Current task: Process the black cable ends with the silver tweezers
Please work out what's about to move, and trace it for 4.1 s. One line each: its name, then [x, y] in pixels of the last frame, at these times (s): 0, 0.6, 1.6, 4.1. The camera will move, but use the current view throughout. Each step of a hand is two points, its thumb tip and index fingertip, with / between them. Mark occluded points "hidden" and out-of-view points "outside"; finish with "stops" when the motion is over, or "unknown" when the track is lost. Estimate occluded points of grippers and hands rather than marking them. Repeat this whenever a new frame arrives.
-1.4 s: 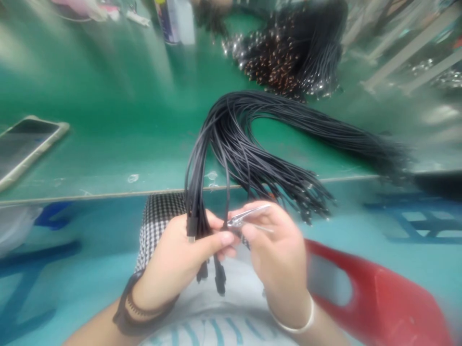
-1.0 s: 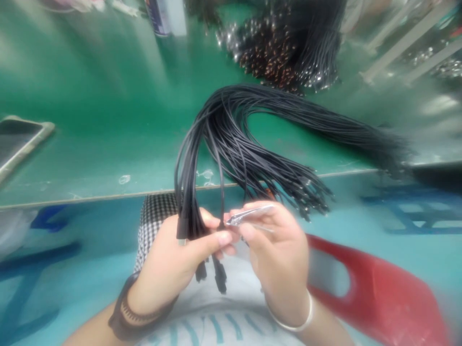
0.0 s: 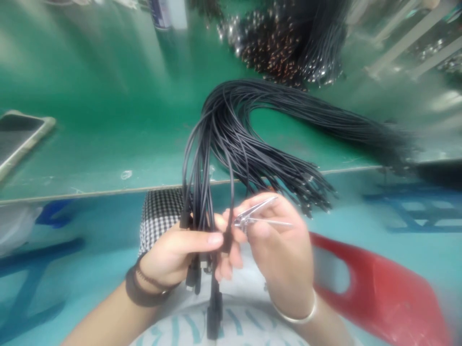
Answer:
silver tweezers: [257, 213] [254, 212] [311, 172] [261, 199]
small bunch of black cables: [199, 183] [198, 177] [205, 178] [179, 165]
left hand: [230, 232]/[240, 240] [239, 224]/[223, 227] [238, 230]/[244, 213] [224, 227]/[225, 219]
right hand: [246, 222]/[248, 212] [239, 221]/[252, 209] [293, 180]/[299, 175] [248, 200]/[245, 188]

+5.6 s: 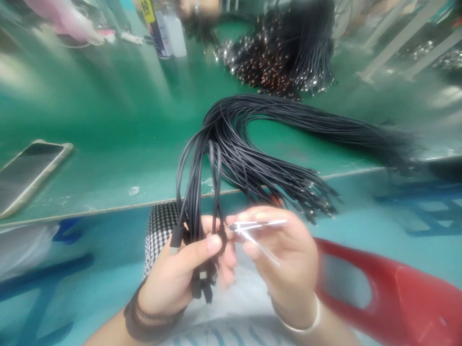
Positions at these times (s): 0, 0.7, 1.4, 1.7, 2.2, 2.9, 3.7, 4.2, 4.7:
silver tweezers: [255, 230] [248, 241] [250, 231] [248, 230] [246, 231] [246, 233] [248, 234] [263, 212] [250, 216]
left hand: [226, 235]/[230, 239] [219, 239]/[225, 244] [223, 248]/[224, 241] [233, 242]/[220, 241] [233, 243]/[221, 240] [233, 243]/[232, 249] [237, 248]/[232, 249] [235, 232]/[218, 239] [233, 229]/[222, 242]
right hand: [238, 238]/[255, 221] [232, 245]/[247, 230] [236, 247]/[252, 224] [232, 245]/[246, 225] [230, 242]/[243, 224] [235, 246]/[241, 223] [235, 250]/[245, 228] [246, 222]/[258, 206] [233, 224]/[249, 210]

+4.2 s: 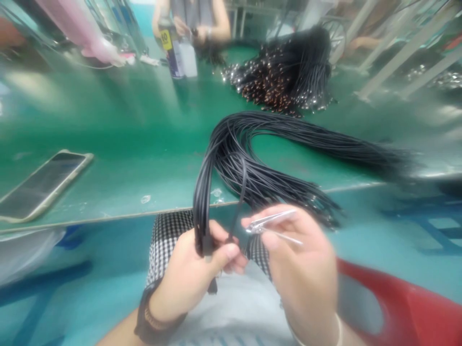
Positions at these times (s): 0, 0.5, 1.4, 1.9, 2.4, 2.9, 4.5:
silver tweezers: [269, 223] [257, 226] [260, 222] [253, 225] [251, 232] [251, 230] [269, 207]
left hand: [243, 242]/[226, 247] [240, 238]/[229, 251] [241, 240]/[236, 241] [239, 241]/[223, 243] [238, 240]/[221, 246] [240, 240]/[220, 245] [229, 233]/[235, 235]
right hand: [253, 232]/[265, 218] [241, 234]/[257, 221] [246, 228]/[257, 217] [240, 230]/[251, 221] [237, 240]/[251, 226] [239, 231]/[248, 225] [263, 208]/[269, 202]

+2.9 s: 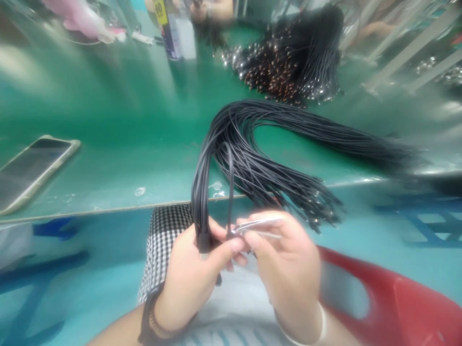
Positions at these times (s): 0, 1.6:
silver tweezers: [256, 227] [275, 203]
left hand: [242, 237]/[220, 242] [231, 229]/[236, 231]
right hand: [242, 228]/[253, 222] [268, 203]/[275, 197]

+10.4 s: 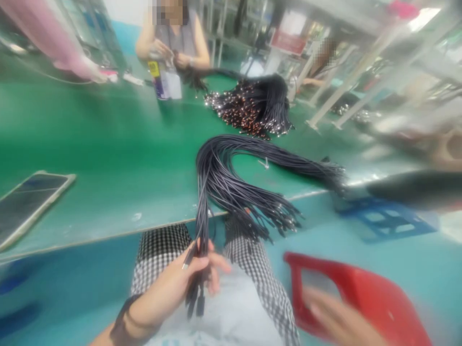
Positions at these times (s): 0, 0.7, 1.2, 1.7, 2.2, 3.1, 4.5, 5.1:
silver tweezers: [265, 162] [262, 165] [285, 192] [243, 228] [227, 246] [233, 234] stops
small bunch of black cables: [203, 213] [195, 219] [197, 214] [191, 219] [196, 221] [195, 213] [199, 218] [196, 217]
left hand: [209, 254]/[215, 254] [186, 250]/[199, 254] [206, 268]/[203, 268] [196, 270]/[194, 269] [205, 273]/[201, 278] [218, 259]/[215, 263] [223, 266]/[222, 267] [225, 258]/[212, 258]
right hand: [314, 286]/[307, 278] [257, 164]/[259, 161] [287, 189]/[288, 182] [241, 227]/[248, 220] [215, 250]/[233, 217] [229, 248]/[240, 230] [230, 250]/[239, 232] [225, 250]/[241, 233]

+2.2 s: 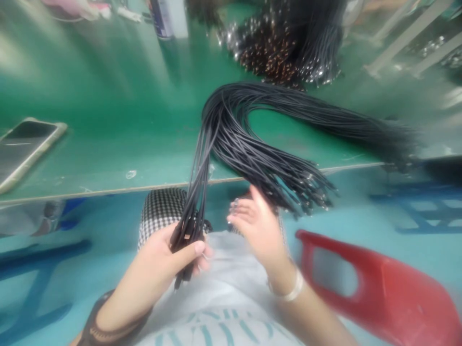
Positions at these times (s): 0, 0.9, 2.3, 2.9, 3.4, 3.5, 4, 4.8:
silver tweezers: [234, 214] [238, 195] [236, 201] [238, 199] [237, 194] [235, 198] [307, 177] [238, 199]
small bunch of black cables: [198, 183] [194, 172] [197, 177] [193, 175] [194, 174] [195, 175] [205, 180] [203, 177]
left hand: [205, 240]/[202, 244] [220, 227]/[216, 232] [224, 237]/[223, 237] [228, 227]/[212, 226] [228, 227]/[212, 229] [230, 228]/[217, 226] [211, 218]/[226, 217] [220, 224]/[222, 233]
right hand: [219, 217]/[245, 184] [232, 217]/[252, 195] [233, 219]/[250, 197] [226, 219]/[252, 199] [234, 210]/[254, 195] [229, 221]/[247, 199] [297, 187]/[312, 176] [238, 202]/[247, 192]

